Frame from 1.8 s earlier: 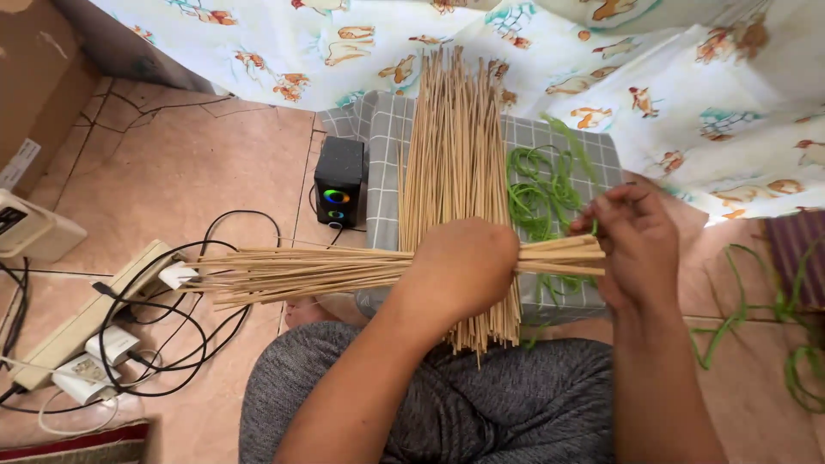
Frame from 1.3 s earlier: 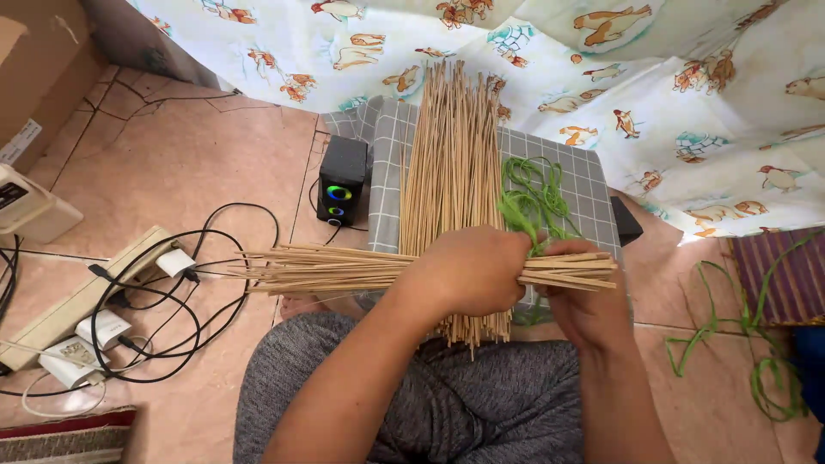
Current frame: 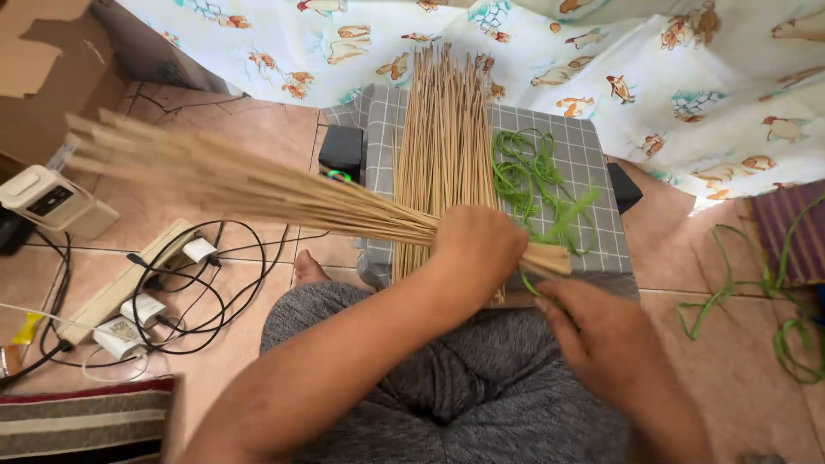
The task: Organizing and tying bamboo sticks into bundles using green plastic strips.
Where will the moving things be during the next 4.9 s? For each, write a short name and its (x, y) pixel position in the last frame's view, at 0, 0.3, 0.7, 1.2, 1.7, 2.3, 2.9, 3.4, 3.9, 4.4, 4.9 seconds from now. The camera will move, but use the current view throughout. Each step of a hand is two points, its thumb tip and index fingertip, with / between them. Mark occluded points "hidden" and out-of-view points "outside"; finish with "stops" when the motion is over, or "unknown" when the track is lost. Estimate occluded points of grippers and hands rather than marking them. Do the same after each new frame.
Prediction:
bundle of bamboo sticks: (338, 206) (379, 231) (373, 231) (381, 268) (391, 264) (313, 254) (308, 273) (309, 278) (346, 303) (351, 310) (351, 301)
green plastic strip: (535, 264) (546, 289) (478, 310) (499, 251) (509, 268) (532, 246) (546, 266) (556, 280) (500, 263) (482, 272) (483, 258)
left hand: (497, 243)/(488, 249) (512, 294)/(495, 296) (490, 240)/(479, 242) (521, 272)/(484, 263) (506, 260)/(490, 246) (452, 266)/(447, 278) (452, 329)/(444, 318) (474, 314)/(433, 301) (484, 338)/(457, 326) (485, 337)/(481, 298) (473, 312)/(455, 301)
right hand: (550, 314)/(543, 291) (562, 285)/(551, 283) (491, 331)/(483, 335) (526, 310)/(515, 291) (507, 275)/(523, 228) (514, 268)/(511, 250) (491, 279)/(502, 292) (570, 260)/(588, 227) (521, 280)/(522, 268) (509, 299)/(496, 278) (489, 307)/(499, 271)

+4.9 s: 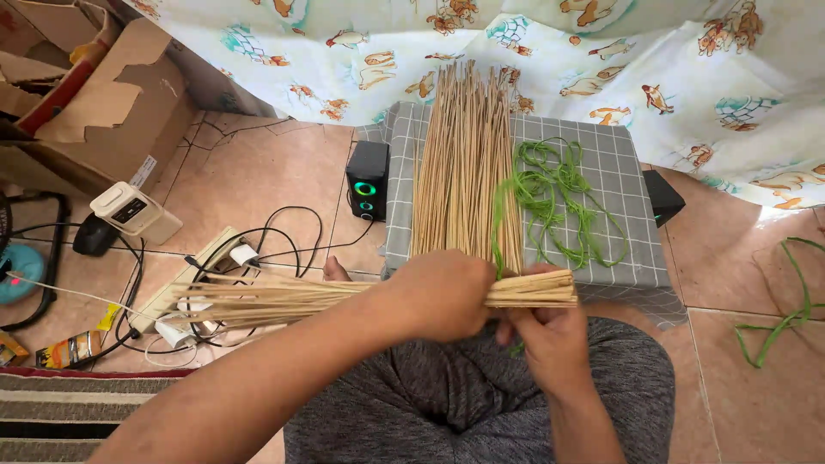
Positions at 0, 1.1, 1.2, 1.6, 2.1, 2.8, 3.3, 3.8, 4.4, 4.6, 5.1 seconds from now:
bundle of bamboo sticks: (367, 296) (254, 220) (267, 221) (273, 221) (282, 245) (328, 262) (345, 251) (293, 275) (426, 375) (475, 357) (478, 341)
green plastic strip: (499, 258) (482, 279) (507, 288) (492, 295) (489, 302) (522, 351) (524, 340) (501, 276) (532, 288) (556, 268) (535, 253)
left hand: (486, 311)/(469, 300) (442, 272)/(433, 273) (455, 305)/(441, 301) (454, 274)/(444, 277) (467, 287)/(455, 288) (487, 330)/(472, 333) (491, 311)/(473, 311) (468, 257)/(457, 246) (532, 308)/(506, 301) (548, 275)/(527, 288) (543, 232)/(529, 246)
right hand: (507, 308)/(517, 271) (516, 340)/(514, 331) (545, 303)/(539, 293) (518, 370)/(506, 354) (510, 390)/(488, 371) (547, 314)/(530, 302) (552, 298)/(535, 288) (537, 339)/(529, 324) (574, 287)/(569, 296) (589, 248)/(585, 277) (559, 237)/(556, 264)

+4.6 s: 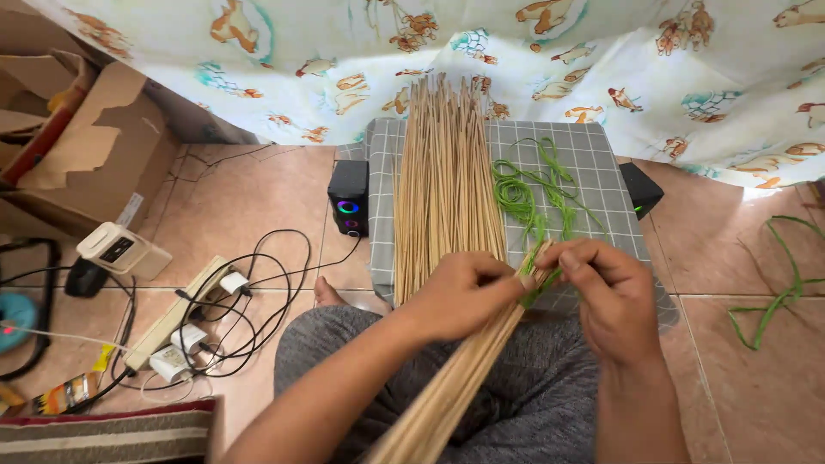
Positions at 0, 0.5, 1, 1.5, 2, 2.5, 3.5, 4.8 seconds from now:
bundle of bamboo sticks: (458, 374) (463, 353) (454, 352) (459, 351) (456, 353) (443, 353) (451, 357) (435, 350)
green plastic strip: (532, 277) (516, 261) (503, 259) (504, 267) (493, 289) (515, 276) (503, 265) (483, 253)
left hand: (523, 287)/(508, 298) (518, 241)/(511, 253) (498, 234)/(495, 233) (491, 243)/(498, 250) (517, 261)/(514, 250) (484, 229)/(485, 248) (499, 269)/(500, 265) (478, 253)/(484, 259)
right hand: (564, 255)/(563, 284) (537, 244)/(537, 271) (525, 247)/(521, 270) (544, 237)/(524, 245) (503, 266)/(488, 250) (485, 260)/(480, 255) (501, 244)/(497, 244) (491, 261)/(491, 258)

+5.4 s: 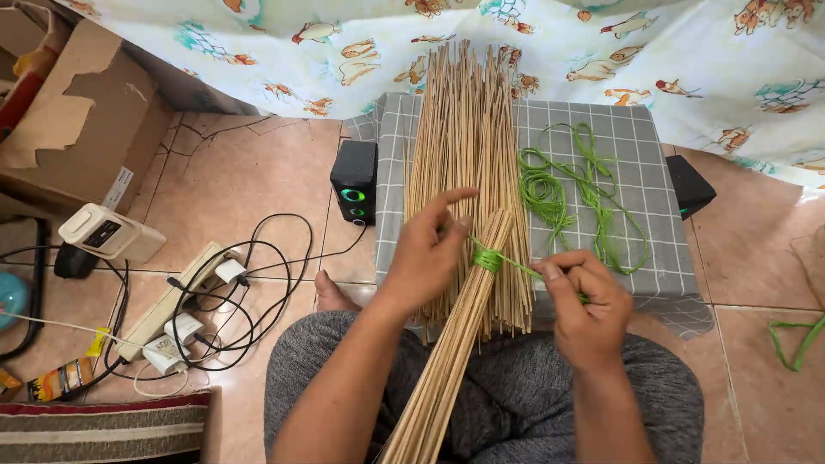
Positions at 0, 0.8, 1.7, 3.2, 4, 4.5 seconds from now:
bundle of bamboo sticks: (441, 367) (487, 377) (689, 221) (657, 196) stops
green plastic strip: (489, 259) (602, 247) (699, 343) (662, 278) stops
bundle of bamboo sticks: hidden hidden hidden hidden (439, 193) (416, 184)
left hand: (464, 223)/(475, 193) (451, 210)/(453, 190) (430, 215)/(423, 199) (425, 214)/(403, 196) (445, 217)/(424, 209) (423, 193)/(419, 194)
right hand: (546, 267)/(567, 315) (587, 272)/(574, 260) (683, 294)/(720, 263) (445, 330)/(458, 301) (438, 363)/(438, 328) (449, 369)/(451, 335)

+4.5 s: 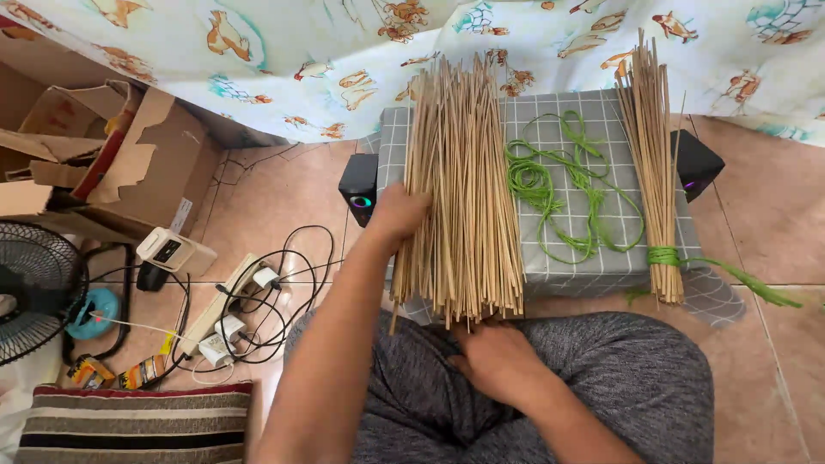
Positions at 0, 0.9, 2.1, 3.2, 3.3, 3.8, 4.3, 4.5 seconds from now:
bundle of bamboo sticks: (415, 193) (423, 196) (383, 106) (409, 100) (416, 104) (596, 113) (395, 101) (407, 102)
left hand: (420, 201)/(420, 202) (441, 220)/(427, 207) (415, 170)/(392, 171) (412, 188)/(406, 187) (424, 200)/(422, 188) (477, 289)/(481, 254) (401, 192)/(411, 180) (406, 189)/(414, 178)
right hand: (459, 363)/(460, 331) (442, 263)/(442, 236) (436, 267)/(437, 245) (524, 242)/(534, 226) (508, 244)/(528, 214) (470, 197)/(476, 175) (562, 242)/(566, 224) (559, 259)/(563, 253)

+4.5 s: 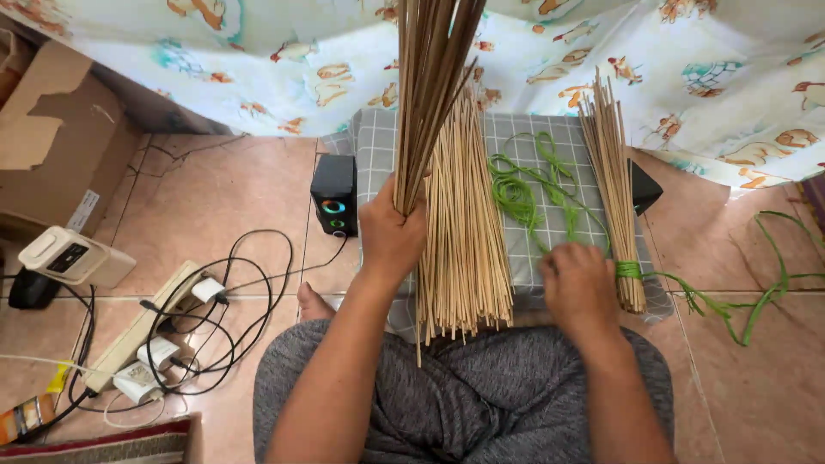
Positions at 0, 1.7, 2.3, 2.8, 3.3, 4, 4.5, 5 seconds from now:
bundle of bamboo sticks: (425, 103) (493, 126) (482, 115) (395, 150) (397, 161) (324, 282) (362, 325) (358, 297)
green plastic strip: (544, 245) hidden (538, 305) (574, 371) (606, 399) (579, 356) (491, 278) (490, 256)
left hand: (416, 193)/(425, 183) (480, 221)/(474, 235) (459, 215)/(453, 227) (482, 219)/(486, 246) (497, 254)/(432, 192) (449, 298)/(441, 291) (479, 327)/(471, 282) (467, 287)/(461, 283)

